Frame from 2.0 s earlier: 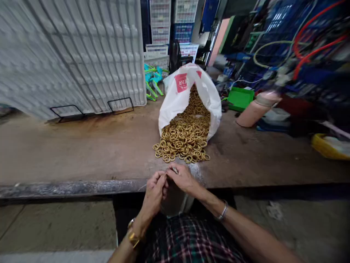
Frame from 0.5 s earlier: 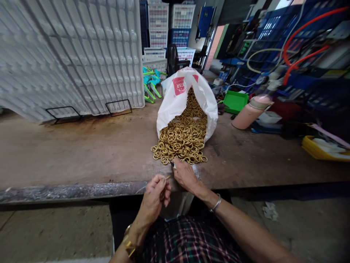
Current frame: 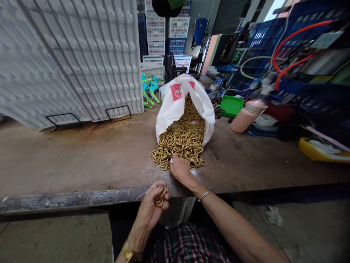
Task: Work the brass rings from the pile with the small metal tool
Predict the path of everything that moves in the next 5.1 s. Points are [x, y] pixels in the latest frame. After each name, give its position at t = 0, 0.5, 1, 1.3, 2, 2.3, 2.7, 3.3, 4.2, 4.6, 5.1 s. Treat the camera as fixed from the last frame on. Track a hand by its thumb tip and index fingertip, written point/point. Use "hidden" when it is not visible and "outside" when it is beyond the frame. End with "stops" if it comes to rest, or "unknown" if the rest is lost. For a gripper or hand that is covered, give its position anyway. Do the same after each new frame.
small metal cutting tool: [172, 161] [170, 181] [173, 175] [173, 176] [173, 176] [173, 176] [166, 185] [166, 185] [171, 165] [173, 170] [173, 179]
brass ring: hidden [172, 166] [172, 166] [172, 166] [172, 166] [172, 166] [172, 166] [172, 166] [171, 169] [171, 170] [165, 183]
left hand: [164, 187]/[164, 185] [163, 179]/[164, 181] [165, 181]/[166, 184] [166, 182]/[167, 185] [164, 181]/[165, 188] [162, 181]/[164, 188] [160, 182]/[160, 188] [160, 184]/[161, 191] [159, 187]/[157, 184] [159, 184]/[157, 186] [165, 182]/[165, 188]
right hand: [173, 162]/[173, 159] [170, 180]/[167, 178] [166, 175]/[168, 188] [165, 178]/[166, 183] [167, 177]/[165, 182] [167, 177]/[164, 181] [169, 188]/[164, 187] [169, 190]/[163, 188] [173, 167]/[174, 163] [175, 172]/[173, 169] [167, 178]/[166, 182]

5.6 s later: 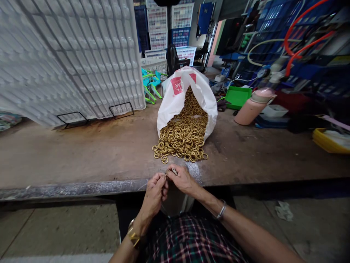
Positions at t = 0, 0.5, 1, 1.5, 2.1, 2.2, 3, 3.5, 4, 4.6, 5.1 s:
small metal cutting tool: [174, 172] [175, 170] [171, 178] [170, 166] [164, 160] [164, 160] [176, 163] [174, 166] [172, 168] [172, 168] [166, 160]
small bunch of brass rings: hidden hidden hidden [165, 184] [155, 187] [154, 187] [161, 185] hidden hidden [160, 190] [154, 186]
left hand: [166, 175]/[166, 182] [165, 176]/[166, 182] [165, 175]/[165, 183] [166, 179]/[166, 188] [157, 178]/[158, 177] [157, 177]/[157, 178] [162, 170]/[162, 173] [168, 173]/[169, 178] [164, 173]/[166, 179] [162, 174]/[163, 180] [156, 174]/[157, 173]
right hand: [167, 171]/[168, 176] [168, 171]/[168, 176] [173, 180]/[169, 181] [174, 170]/[170, 166] [168, 161]/[165, 157] [169, 161]/[165, 157] [166, 166]/[168, 170] [168, 167]/[170, 173] [167, 169]/[168, 175] [167, 168]/[166, 174] [165, 163]/[166, 158]

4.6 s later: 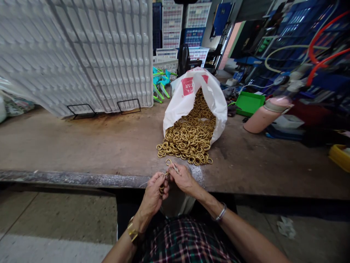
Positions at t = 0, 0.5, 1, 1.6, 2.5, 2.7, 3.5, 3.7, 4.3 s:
small metal cutting tool: [175, 169] [169, 160] [175, 168] [175, 167] [174, 169] [174, 169] [168, 176] [168, 176] [168, 166]
small bunch of brass rings: [162, 189] [156, 185] [158, 186] [156, 180] [162, 189] [161, 189] [162, 189] [162, 189] [160, 192]
brass ring: [168, 162] [168, 166] [168, 169] [167, 172] [166, 174] [165, 174] [165, 173] [165, 173] [164, 176]
left hand: [165, 174]/[165, 179] [159, 173]/[160, 172] [161, 170]/[161, 174] [167, 173]/[168, 177] [166, 175]/[165, 180] [165, 174]/[164, 180] [164, 173]/[163, 179] [163, 174]/[163, 180] [163, 178]/[162, 184]
right hand: [170, 168]/[169, 174] [168, 163]/[169, 158] [169, 166]/[167, 168] [169, 166]/[170, 177] [167, 169]/[168, 174] [167, 169]/[168, 174] [173, 179]/[166, 176] [172, 179]/[167, 176] [173, 169]/[170, 165]

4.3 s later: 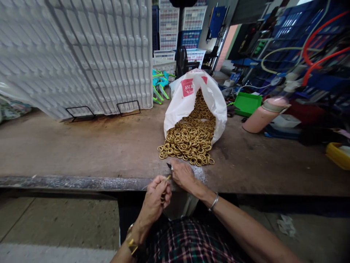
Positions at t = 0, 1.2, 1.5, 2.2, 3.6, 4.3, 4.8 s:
small metal cutting tool: [170, 167] [180, 166] [180, 167] [179, 170] [183, 169] [174, 173] [170, 157]
small bunch of brass rings: [164, 194] [155, 183] [162, 184] hidden [171, 187] [172, 183] hidden
brass ring: hidden [173, 169] [171, 178] [171, 175] [174, 175] [173, 179] hidden
left hand: [166, 180]/[165, 186] [165, 177]/[163, 176] [172, 180]/[170, 176] [175, 178]/[173, 180] [174, 175]/[173, 180] [174, 182]/[173, 189] [172, 189]/[174, 192]
right hand: [175, 170]/[171, 166] [178, 166]/[174, 166] [174, 174]/[172, 172] [173, 173]/[174, 177] [177, 168]/[174, 173] [180, 175]/[176, 172] [174, 159]/[170, 154]

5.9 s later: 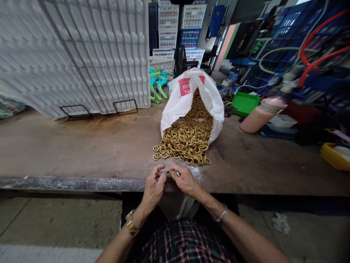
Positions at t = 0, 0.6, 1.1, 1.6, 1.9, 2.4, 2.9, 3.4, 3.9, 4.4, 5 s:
small metal cutting tool: [177, 172] [179, 166] [177, 167] [175, 167] [174, 167] [167, 175] [166, 174] [156, 160] [158, 158] [172, 161] [171, 169]
brass ring: [168, 173] [169, 171] [168, 171] [166, 171] [165, 171] [164, 173] [164, 173] [157, 179] [153, 183] hidden hidden
brass ring: hidden hidden hidden hidden hidden hidden hidden hidden hidden [161, 164] [162, 171]
left hand: [166, 172]/[166, 168] [169, 173]/[169, 174] [169, 171]/[168, 177] [166, 170]/[167, 177] [165, 171]/[167, 177] [164, 171]/[165, 176] [163, 172]/[164, 178] [156, 176]/[157, 178] [154, 171]/[155, 175] [161, 167]/[161, 166] [165, 174]/[166, 174]

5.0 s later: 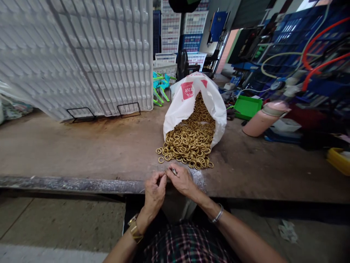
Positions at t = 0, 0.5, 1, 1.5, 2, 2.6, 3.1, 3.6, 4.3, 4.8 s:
small metal cutting tool: [174, 172] [175, 171] [176, 170] [169, 178] [167, 177] [159, 164] [174, 168] [172, 171] [170, 177] [166, 179]
brass ring: [165, 174] [167, 175] [166, 175] [166, 176] [165, 179] [156, 182] hidden hidden hidden hidden
brass ring: [161, 160] [161, 160] [161, 160] [161, 160] [161, 160] [161, 167] [162, 173] [164, 174] [164, 175] [162, 176]
left hand: [168, 176]/[169, 177] [167, 175]/[167, 179] [166, 176]/[166, 180] [165, 176]/[165, 181] [164, 179]/[164, 186] [156, 179]/[156, 177] [160, 174]/[160, 173] [165, 174]/[166, 180] [162, 174]/[163, 180] [162, 177]/[163, 184]
right hand: [167, 170]/[168, 174] [170, 170]/[170, 177] [169, 169]/[169, 176] [172, 181]/[167, 179] [171, 178]/[168, 176] [166, 163]/[163, 161] [166, 169]/[167, 174] [165, 171]/[167, 176] [170, 177]/[167, 179] [171, 181]/[167, 178]

